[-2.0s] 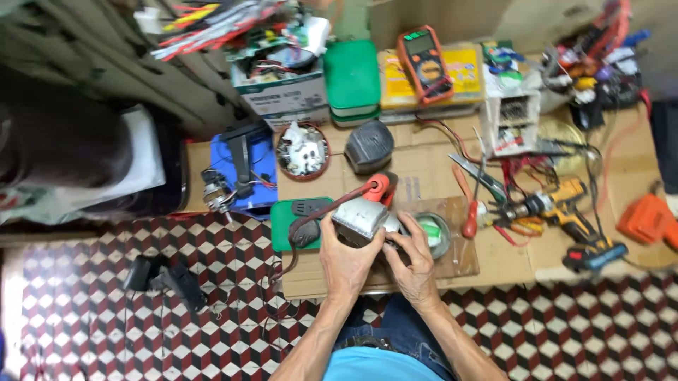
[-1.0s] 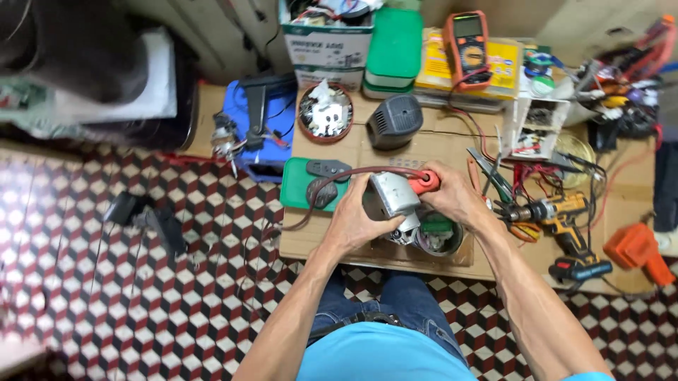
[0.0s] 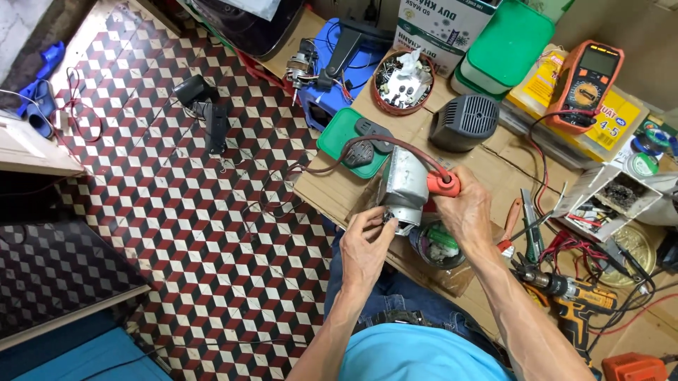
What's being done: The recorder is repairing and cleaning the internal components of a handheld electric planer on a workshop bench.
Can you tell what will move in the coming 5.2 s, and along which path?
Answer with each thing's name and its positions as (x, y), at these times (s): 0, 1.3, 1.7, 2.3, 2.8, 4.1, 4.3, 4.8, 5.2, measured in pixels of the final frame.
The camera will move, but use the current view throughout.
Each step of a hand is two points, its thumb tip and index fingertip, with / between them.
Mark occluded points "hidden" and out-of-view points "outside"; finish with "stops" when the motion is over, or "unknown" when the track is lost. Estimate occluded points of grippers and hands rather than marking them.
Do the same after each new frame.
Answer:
silver electric planer with orange handle: (408, 186) (390, 187) (391, 185) (391, 184) (397, 190) (412, 191) stops
left hand: (393, 222)/(383, 206) (344, 225)/(352, 209) (349, 226)/(356, 209) (358, 224)/(356, 207) (368, 227)/(364, 222) (391, 233)/(390, 227) (393, 232)/(391, 225) (398, 230)/(392, 228) (400, 229)/(394, 227)
right hand: (433, 186)/(443, 183) (416, 182)/(431, 185) (417, 182)/(428, 180) (418, 179)/(430, 179) (423, 188)/(433, 184) (444, 189)/(451, 189) (443, 190)/(449, 188) stops

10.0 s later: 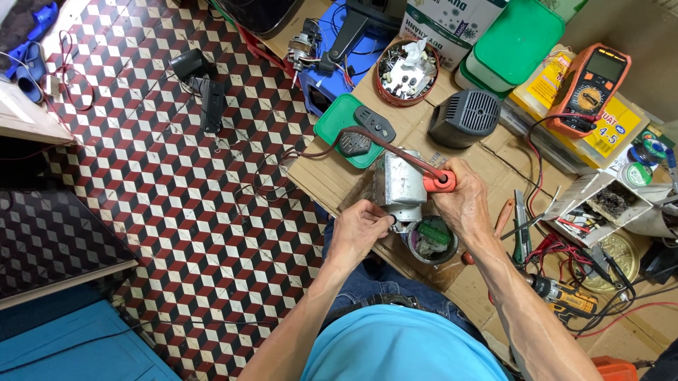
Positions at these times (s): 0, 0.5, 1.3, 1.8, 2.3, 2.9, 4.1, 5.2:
right hand: (427, 182)/(440, 180) (427, 182)/(437, 176) (429, 185)/(438, 176) (431, 182)/(440, 179) (430, 183)/(439, 179) (428, 185)/(438, 178) (431, 184)/(443, 180) (441, 183)/(443, 177)

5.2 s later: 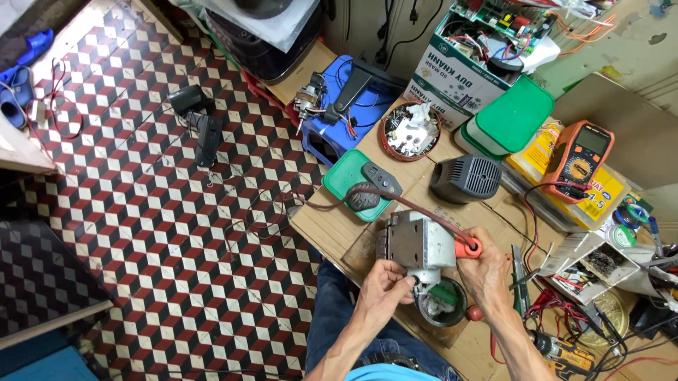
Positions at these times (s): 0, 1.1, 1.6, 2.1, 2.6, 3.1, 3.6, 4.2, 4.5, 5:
silver electric planer with orange handle: (423, 243) (424, 247) (425, 242) (416, 249) (418, 265) (427, 259) stops
left hand: (412, 280)/(404, 273) (385, 184)/(391, 174) (374, 156)/(368, 148) (361, 266)/(366, 263) (378, 291)/(375, 286) (407, 309)/(401, 296) (412, 311)/(409, 297) (413, 313)/(410, 298) (399, 311)/(409, 302) (399, 312)/(397, 300)
right hand: (459, 247)/(461, 242) (459, 247)/(466, 240) (463, 242)/(470, 237) (436, 258)/(449, 253) (441, 277)/(455, 276) (448, 277)/(452, 261) stops

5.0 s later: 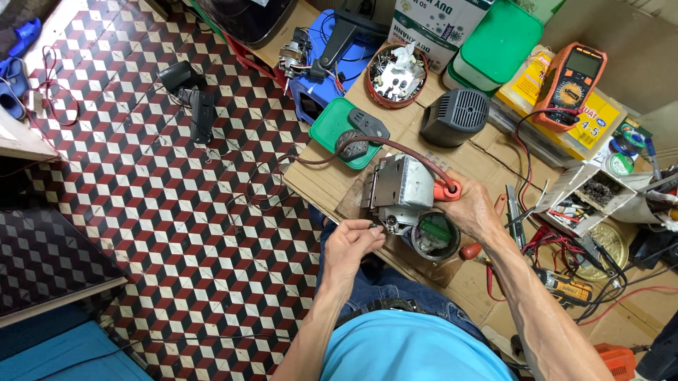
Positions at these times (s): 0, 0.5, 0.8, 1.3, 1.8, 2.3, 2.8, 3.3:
small black carbon brush cap: (379, 226) (388, 224) (384, 224) (386, 224) (391, 218) hidden hidden hidden
left hand: (375, 230)/(374, 222) (399, 231)/(385, 225) (391, 231)/(377, 222) (385, 234)/(382, 221) (390, 227)/(385, 217) (390, 223)/(387, 214) (392, 230)/(390, 217) (389, 219)/(385, 214)

